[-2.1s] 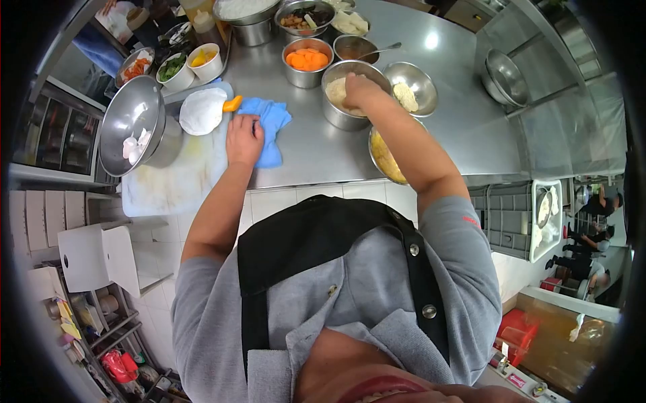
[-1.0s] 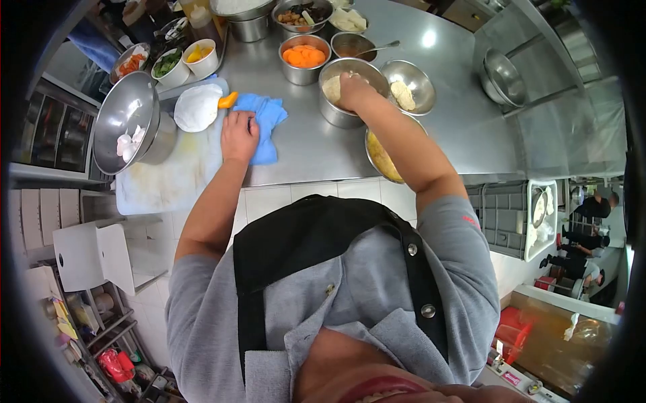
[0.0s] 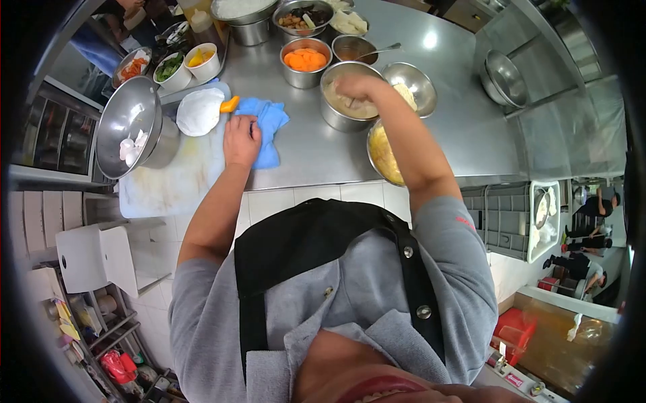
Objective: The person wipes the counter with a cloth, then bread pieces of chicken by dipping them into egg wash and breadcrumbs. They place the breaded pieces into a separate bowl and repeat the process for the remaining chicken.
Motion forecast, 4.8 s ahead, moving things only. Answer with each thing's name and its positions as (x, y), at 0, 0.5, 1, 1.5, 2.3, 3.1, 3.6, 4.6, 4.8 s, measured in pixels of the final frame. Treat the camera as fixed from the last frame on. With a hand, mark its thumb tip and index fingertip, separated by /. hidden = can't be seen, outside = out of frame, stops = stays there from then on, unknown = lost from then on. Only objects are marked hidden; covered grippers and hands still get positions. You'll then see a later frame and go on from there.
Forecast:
piece of chicken: (344, 99) (347, 89) (351, 78) (341, 97) (353, 78) (337, 89) (346, 80) (337, 94) (343, 81)
right hand: (337, 87)/(337, 85) (344, 101)/(343, 90) (346, 85)/(348, 76) (338, 94)/(339, 89) (349, 82)/(351, 73) (344, 101)/(348, 82) (346, 89)/(346, 83) (343, 106)/(346, 82) (350, 91)/(356, 69)

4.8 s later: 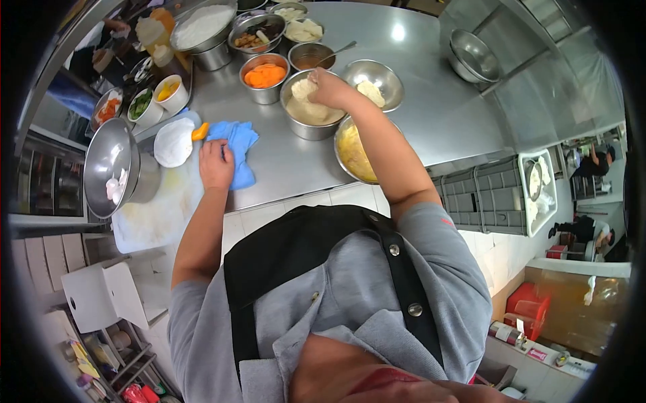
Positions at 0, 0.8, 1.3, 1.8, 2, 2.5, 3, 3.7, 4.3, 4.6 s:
piece of chicken: (304, 90) (358, 93) (358, 92) (367, 93) stops
piece of chicken: hidden hidden hidden hidden hidden (369, 156) (362, 154) (367, 154) (391, 138) (380, 96)
left hand: (226, 149)/(224, 143) (226, 147)/(225, 142) (226, 147)/(225, 143) (227, 147)/(224, 140) (252, 144)/(250, 135) (349, 159)/(339, 159) (349, 159)/(339, 157) (346, 156)/(338, 154) (251, 146)/(247, 141) (231, 152)/(229, 149)
right hand: (310, 99)/(314, 76) (362, 91)/(361, 83) (366, 87)/(366, 83) (386, 132)/(380, 127) (383, 152)/(377, 142) (378, 157)/(376, 144) (364, 166)/(367, 141) (378, 167)/(371, 148) (402, 144)/(394, 123) (386, 101)/(381, 81)

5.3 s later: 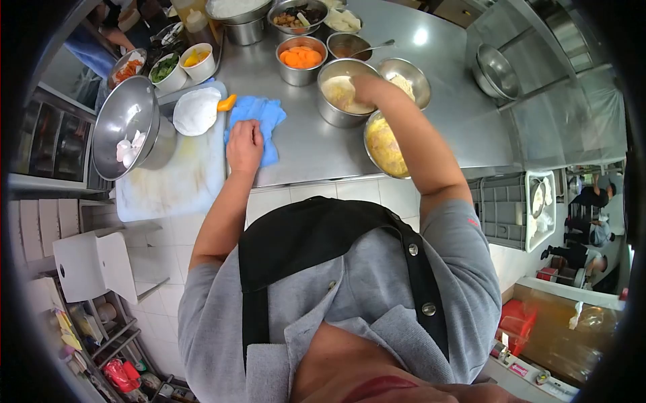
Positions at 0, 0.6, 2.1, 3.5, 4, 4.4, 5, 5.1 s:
right hand: (360, 98)/(355, 92) (353, 98)/(349, 82) (333, 103)/(343, 91) (342, 96)/(334, 87) (342, 103)/(341, 86) (344, 96)/(341, 80) (333, 96)/(329, 89) (332, 104)/(327, 93)

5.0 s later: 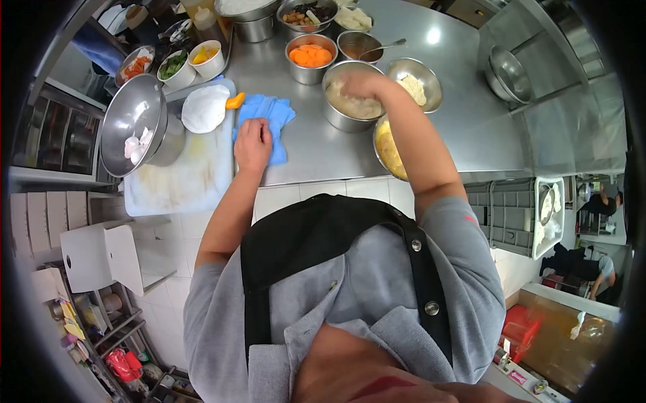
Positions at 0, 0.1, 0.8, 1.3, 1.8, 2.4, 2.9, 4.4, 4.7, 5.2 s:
piece of chicken: (346, 100) (347, 98) (349, 91) (345, 94) (341, 95) (354, 95) (351, 81) (328, 102) (329, 103) (329, 108)
left hand: (264, 126)/(264, 125) (265, 127)/(265, 125) (264, 127)/(264, 124) (265, 128)/(265, 125) (265, 126)/(264, 124) (265, 127)/(265, 125) (275, 116)/(274, 111) (266, 120)/(262, 115) stops
right hand: (342, 96)/(339, 88) (341, 104)/(336, 92) (357, 95)/(353, 79) (352, 93)/(346, 81) (338, 95)/(335, 91) (354, 95)/(358, 91) (356, 93)/(351, 74) (340, 111)/(335, 88) (346, 118)/(335, 98) (335, 113)/(329, 102)

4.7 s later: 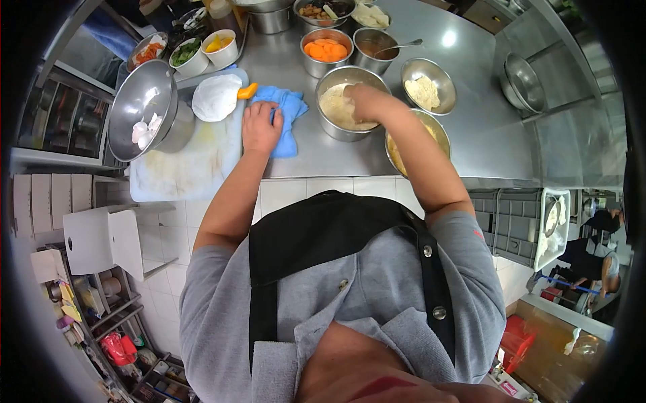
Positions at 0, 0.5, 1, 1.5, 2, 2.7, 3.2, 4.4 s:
piece of chicken: (342, 99) (342, 103) (344, 102) (339, 97) (333, 103) (342, 91) (336, 104) (424, 90)
right hand: (359, 115)/(348, 94) (347, 109)/(342, 97) (354, 117)/(350, 97) (358, 98)/(341, 82) (341, 114)/(333, 104) (341, 94)/(339, 90) (354, 114)/(345, 98) (432, 83)/(436, 74)

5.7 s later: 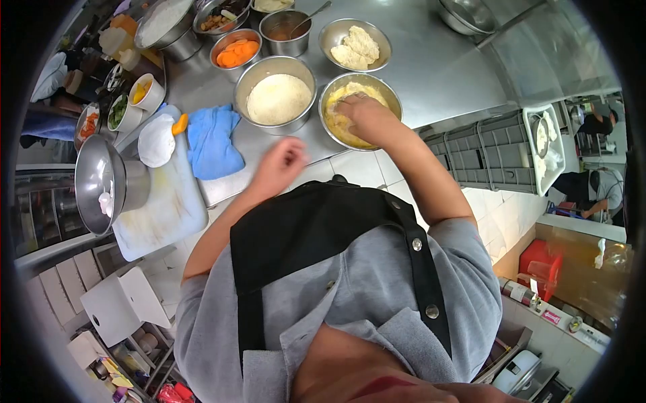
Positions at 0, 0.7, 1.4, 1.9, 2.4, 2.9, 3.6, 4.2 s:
piece of chicken: (348, 109) (370, 102) (359, 117) (371, 95) (293, 59) (261, 100) (270, 105) (257, 102)
left hand: (305, 159)/(300, 152) (337, 130)/(331, 135) (326, 144)/(326, 144) (320, 155)/(320, 151) (211, 143)/(208, 140) (228, 128)/(225, 124) (249, 121)/(244, 125) (259, 126)/(254, 131)
right hand: (353, 123)/(340, 110) (380, 107)/(379, 90) (369, 123)/(362, 114) (388, 85)/(384, 71) (308, 57)/(299, 30) (271, 87)/(253, 79) (288, 115)/(283, 100) (262, 106)/(257, 85)

